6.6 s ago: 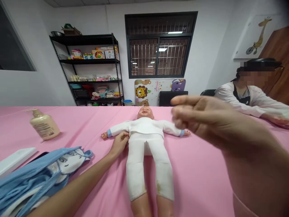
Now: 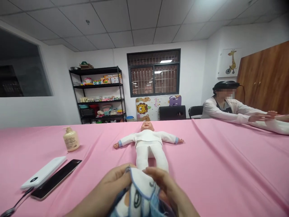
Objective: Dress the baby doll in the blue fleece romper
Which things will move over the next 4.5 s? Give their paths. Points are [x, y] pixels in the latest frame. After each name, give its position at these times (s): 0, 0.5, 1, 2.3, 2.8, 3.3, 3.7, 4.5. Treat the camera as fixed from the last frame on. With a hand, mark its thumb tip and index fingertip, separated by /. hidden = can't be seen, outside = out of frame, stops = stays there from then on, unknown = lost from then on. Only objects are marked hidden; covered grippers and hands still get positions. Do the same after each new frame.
blue fleece romper: [138, 198] [145, 193] [149, 190] [159, 158] [159, 161] [153, 163] [148, 167] [150, 168]
baby doll in white clothes: [149, 145] [149, 145] [149, 145] [147, 131] [149, 130] [150, 133] [150, 135] [150, 137]

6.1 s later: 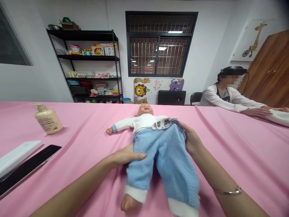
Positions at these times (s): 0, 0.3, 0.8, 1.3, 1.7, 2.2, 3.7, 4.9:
blue fleece romper: [160, 154] [152, 170] [154, 173] [160, 180] [151, 166] [153, 157] [148, 153] [153, 150]
left hand: [147, 154]/[150, 148] [145, 151]/[139, 126] [148, 173]/[152, 169] [154, 180]/[167, 184] [152, 136]/[151, 136] [155, 152]/[152, 138] [135, 130]/[136, 126] [136, 142]/[138, 132]
right hand: [175, 122]/[170, 122] [167, 134]/[152, 144] [164, 131]/[161, 133] [153, 139]/[161, 121] [158, 130]/[149, 128] [160, 134]/[159, 133] [160, 138]/[157, 136] unknown

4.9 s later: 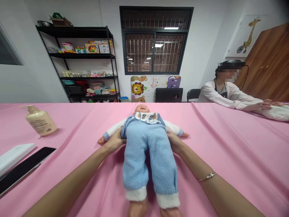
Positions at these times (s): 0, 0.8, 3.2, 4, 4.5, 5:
blue fleece romper: [148, 148] [146, 149] [148, 158] [149, 158] [145, 161] [152, 157]
baby doll in white clothes: [144, 127] [144, 134] [144, 134] [144, 134] [144, 134] [145, 137]
left hand: [131, 141]/[133, 131] [130, 132]/[131, 133] [123, 137]/[125, 135] [128, 134]/[129, 131] unknown

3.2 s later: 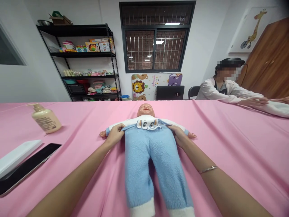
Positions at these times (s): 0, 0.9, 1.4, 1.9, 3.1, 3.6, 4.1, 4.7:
baby doll in white clothes: [148, 133] [148, 133] [148, 133] [147, 133] [138, 129] [146, 131] stops
right hand: [164, 122]/[165, 121] [168, 127]/[168, 124] [124, 130]/[118, 121] [106, 138]/[100, 140] [136, 113]/[136, 107] [149, 114]/[151, 116] [162, 132]/[162, 134] [164, 128]/[168, 127]

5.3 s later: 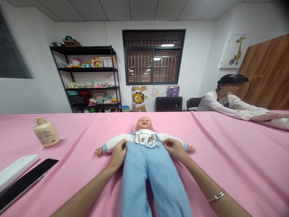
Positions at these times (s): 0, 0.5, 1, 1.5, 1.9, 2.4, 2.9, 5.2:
blue fleece romper: [148, 169] [149, 172] [148, 168] [153, 171] [151, 173] [153, 176] [152, 175] [151, 177]
baby doll in white clothes: [146, 146] [146, 146] [146, 146] [146, 146] [143, 147] [143, 148] [141, 149] [134, 150]
left hand: [128, 146]/[131, 146] [128, 147]/[131, 146] [132, 143]/[135, 140] [158, 142]/[161, 139] [161, 141]/[164, 140] [161, 142]/[164, 141] [161, 137]/[165, 131] [175, 148]/[168, 127]
right hand: [164, 146]/[162, 144] [166, 144]/[168, 145] [167, 140]/[168, 140] [163, 139]/[166, 138] [174, 148]/[181, 140] [177, 135]/[192, 123] [165, 143]/[162, 131] [170, 143]/[159, 131]

